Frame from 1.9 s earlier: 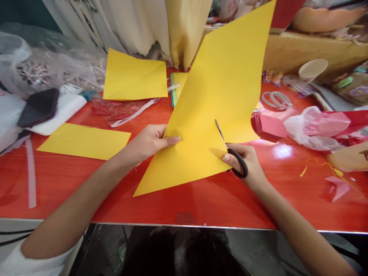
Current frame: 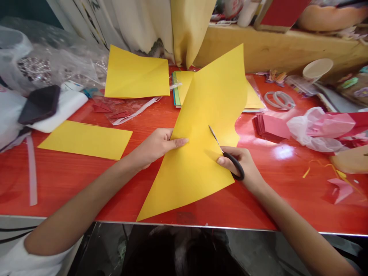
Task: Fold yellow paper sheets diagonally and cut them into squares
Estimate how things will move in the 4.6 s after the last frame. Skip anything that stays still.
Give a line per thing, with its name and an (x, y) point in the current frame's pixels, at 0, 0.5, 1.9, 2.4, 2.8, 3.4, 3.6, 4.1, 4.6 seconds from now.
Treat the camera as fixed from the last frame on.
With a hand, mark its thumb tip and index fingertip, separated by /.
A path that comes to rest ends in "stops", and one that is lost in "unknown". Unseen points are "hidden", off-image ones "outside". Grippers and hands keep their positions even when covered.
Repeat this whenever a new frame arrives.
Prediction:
black-handled scissors: (224, 153) (224, 154) (225, 154) (223, 154) (219, 158) stops
diagonally creased yellow sheet: (198, 144) (197, 147) (198, 155) (196, 160) (193, 164) (192, 167) (193, 168) (193, 171) (194, 173)
left hand: (191, 141)/(190, 141) (191, 143)/(190, 142) (195, 148)/(196, 150) (194, 153)/(196, 151) (190, 133)/(193, 134) (192, 135)/(193, 139) (192, 136)/(194, 140) (194, 139)/(196, 143) (195, 143)/(198, 145)
right hand: (213, 162)/(222, 167) (212, 161)/(216, 166) (212, 159)/(214, 164) (210, 162)/(216, 167) (206, 167)/(213, 169) (205, 167)/(211, 170) (205, 166)/(209, 170) (205, 166)/(205, 166) (205, 163)/(210, 169)

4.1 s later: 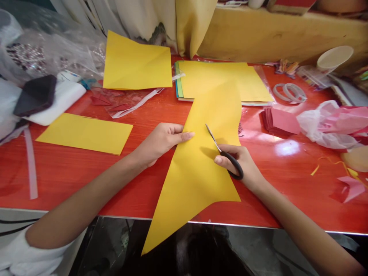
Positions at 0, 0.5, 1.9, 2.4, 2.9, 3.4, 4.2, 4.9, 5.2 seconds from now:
diagonally creased yellow sheet: (197, 166) (197, 169) (194, 178) (196, 182) (196, 186) (199, 189) (197, 193) stops
yellow paper offcut strip: hidden hidden (223, 117) (223, 119) (221, 121) (221, 123) (219, 128) (218, 131) (218, 133)
left hand: (198, 133)/(200, 137) (199, 137)/(202, 140) (201, 135)/(203, 138) (203, 134)/(203, 144) (206, 138)/(206, 146) (208, 142)/(207, 150) (206, 135)/(209, 142) (209, 139)/(211, 147) (211, 140)/(211, 150)
right hand: (210, 162)/(209, 162) (210, 159)/(214, 165) (206, 162)/(210, 164) (206, 162)/(210, 164) (206, 158)/(218, 165) stops

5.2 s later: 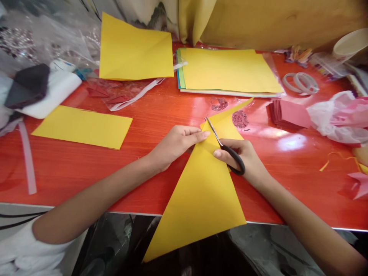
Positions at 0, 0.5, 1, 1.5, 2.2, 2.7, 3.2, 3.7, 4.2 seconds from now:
black-handled scissors: (223, 147) (223, 144) (231, 141) (244, 126) (238, 127) (233, 127) stops
diagonally creased yellow sheet: (201, 192) (200, 199) (191, 183) (186, 126) (190, 136) (187, 136) stops
yellow paper offcut strip: (225, 124) (221, 117) (243, 117) stops
left hand: (216, 133)/(215, 144) (215, 137)/(213, 149) (200, 114)/(194, 129) (174, 95)/(175, 97) (175, 100)/(177, 104) (212, 151)/(205, 117) (212, 154)/(210, 131) (208, 148)/(211, 141) (211, 149)/(209, 141)
right hand: (210, 154)/(223, 161) (210, 150)/(220, 159) (210, 149)/(211, 138) (223, 135)/(230, 119) (236, 130)/(221, 136) (220, 136)/(222, 146) (214, 142)/(216, 144) (209, 145)/(214, 145) (209, 145)/(215, 147)

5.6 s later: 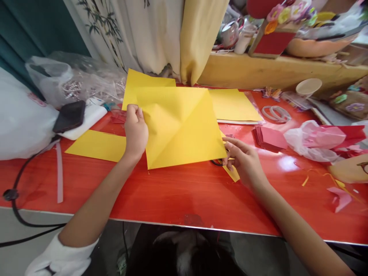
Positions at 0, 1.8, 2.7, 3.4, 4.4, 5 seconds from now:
diagonally creased yellow sheet: (179, 126) (150, 88) (149, 61) (140, 62) (146, 79) (145, 81)
stack of yellow and red paper squares: (147, 83) (149, 101) (146, 50) (137, 55) (146, 78) (145, 81)
left hand: (144, 107)/(143, 115) (135, 101)/(134, 92) (127, 82)/(124, 64) (113, 62)/(115, 60) (111, 60)/(117, 61) (101, 41)/(106, 45)
right hand: (225, 145)/(222, 143) (170, 97)/(172, 98) (170, 79)/(170, 71) (169, 71)/(168, 67) (174, 62)/(172, 74) (173, 56)/(170, 65)

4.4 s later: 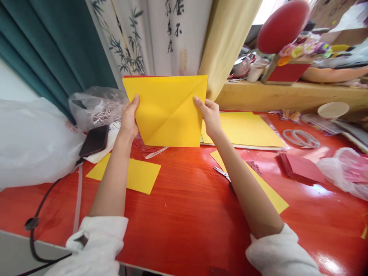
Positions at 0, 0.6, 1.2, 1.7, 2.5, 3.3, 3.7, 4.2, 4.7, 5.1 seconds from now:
diagonally creased yellow sheet: (168, 110) (168, 112) (192, 80) (194, 59) (194, 76) (173, 96) (173, 101) (173, 102) (172, 121) (172, 120)
stack of yellow and red paper squares: (168, 110) (168, 112) (192, 80) (194, 59) (194, 76) (173, 96) (173, 101) (173, 102) (172, 122) (172, 122)
left hand: (140, 96)/(144, 95) (135, 84)/(137, 84) (185, 83)/(178, 64) (136, 32)/(149, 18) (131, 40)/(143, 32) (160, 102)/(153, 93) (154, 105)/(152, 101) (151, 102)/(152, 106) (189, 140)/(196, 129) (189, 126)/(195, 126)
right hand: (197, 96)/(192, 105) (197, 93)/(192, 99) (222, 48)/(208, 62) (265, 26)/(247, 20) (254, 55)/(242, 41) (190, 110)/(189, 107) (190, 113)/(189, 108) (194, 111)/(193, 112) (193, 119)/(189, 122) (195, 116)/(189, 122)

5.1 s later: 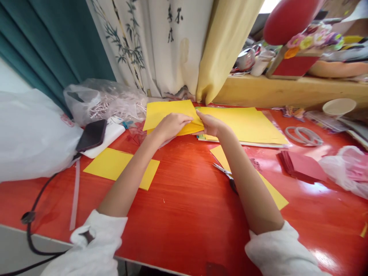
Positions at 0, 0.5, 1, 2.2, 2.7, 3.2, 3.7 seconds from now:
diagonally creased yellow sheet: (172, 114) (172, 116) (172, 116) (173, 116) (179, 108) (199, 86) (195, 46)
stack of yellow and red paper squares: (172, 117) (172, 118) (172, 117) (173, 117) (179, 111) (199, 86) (195, 46)
left hand: (189, 121)/(195, 121) (190, 129)/(196, 129) (190, 131)/(193, 130) (189, 127)/(191, 126) (190, 122)/(189, 116) (167, 94)/(169, 88) (163, 66)/(153, 39)
right hand: (195, 111)/(189, 117) (194, 119)/(190, 118) (194, 123)/(194, 119) (195, 120)/(192, 120) (198, 115)/(193, 110) (254, 87)/(251, 71) (235, 72)/(234, 57)

